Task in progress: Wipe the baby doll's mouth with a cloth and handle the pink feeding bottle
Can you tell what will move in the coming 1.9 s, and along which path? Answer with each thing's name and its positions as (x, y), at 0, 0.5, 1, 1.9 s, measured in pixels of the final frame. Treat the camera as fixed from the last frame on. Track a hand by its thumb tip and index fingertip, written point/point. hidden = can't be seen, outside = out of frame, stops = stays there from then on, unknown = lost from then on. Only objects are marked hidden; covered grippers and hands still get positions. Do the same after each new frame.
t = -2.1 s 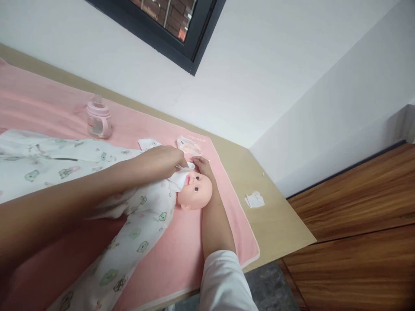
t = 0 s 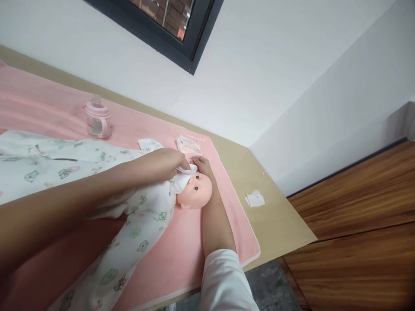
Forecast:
white wiping cloth: (183, 178) (182, 176) (182, 165) (173, 147)
left hand: (170, 173)/(177, 179) (173, 173)/(174, 176) (180, 155)/(183, 159) (176, 141)/(182, 141)
right hand: (192, 157)/(193, 157) (191, 158)/(193, 157) (192, 157)/(192, 157) (178, 152)/(180, 137)

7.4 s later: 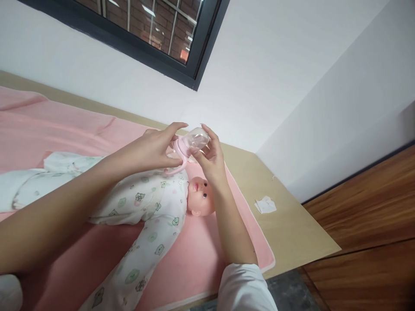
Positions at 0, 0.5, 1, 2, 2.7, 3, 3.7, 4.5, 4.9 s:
pink feeding bottle: (178, 152) (176, 157) (176, 153) (224, 166) stops
clear bottle cap: (198, 138) (196, 139) (194, 138) (230, 158) stops
left hand: (182, 160)/(186, 126) (186, 162)/(190, 136) (183, 160)/(192, 138) outside/(196, 300) (172, 306)/(213, 283) outside/(214, 274) outside/(215, 275) outside/(214, 275) outside/(215, 272)
right hand: (190, 147)/(201, 121) (183, 168)/(203, 121) (168, 166)/(198, 122) (222, 167)/(232, 152) (223, 168)/(234, 154) (221, 168)/(236, 157) (233, 169)/(230, 169) (226, 177)/(223, 173) (226, 177)/(222, 174)

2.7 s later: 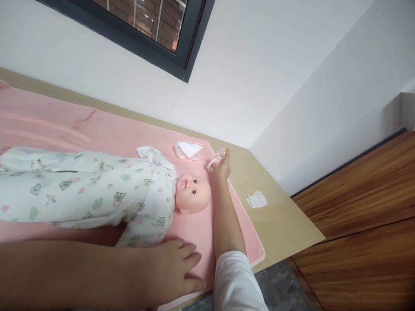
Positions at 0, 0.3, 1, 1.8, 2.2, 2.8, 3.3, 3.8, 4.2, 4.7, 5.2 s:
left hand: (158, 308)/(202, 281) outside/(203, 272) outside/(204, 273) outside/(204, 272) outside/(204, 270) outside/(203, 273) outside/(203, 273) outside/(202, 272) stops
right hand: (215, 163)/(226, 149) (212, 164)/(228, 152) (225, 164)/(222, 165) (218, 172)/(215, 169) stops

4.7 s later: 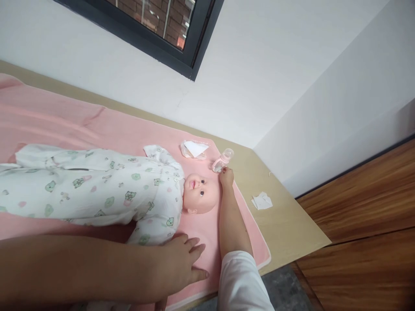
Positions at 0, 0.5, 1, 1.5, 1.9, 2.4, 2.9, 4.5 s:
pink feeding bottle: (221, 162) (221, 162) (221, 162) (221, 162) (221, 162) (221, 162) (220, 161) (183, 146)
clear bottle cap: (228, 154) (228, 154) (228, 154) (228, 154) (228, 154) (228, 154) (228, 154) (205, 136)
left hand: outside/(208, 272) outside/(209, 271) outside/(209, 272) outside/(210, 272) outside/(209, 272) outside/(209, 272) outside/(209, 270) (182, 157)/(186, 128)
right hand: (224, 172)/(221, 168) (224, 172)/(222, 168) (224, 171)/(223, 167) (224, 172)/(221, 169) (224, 172)/(221, 169) (224, 171)/(223, 166) (227, 156)/(231, 152) (189, 144)/(205, 117)

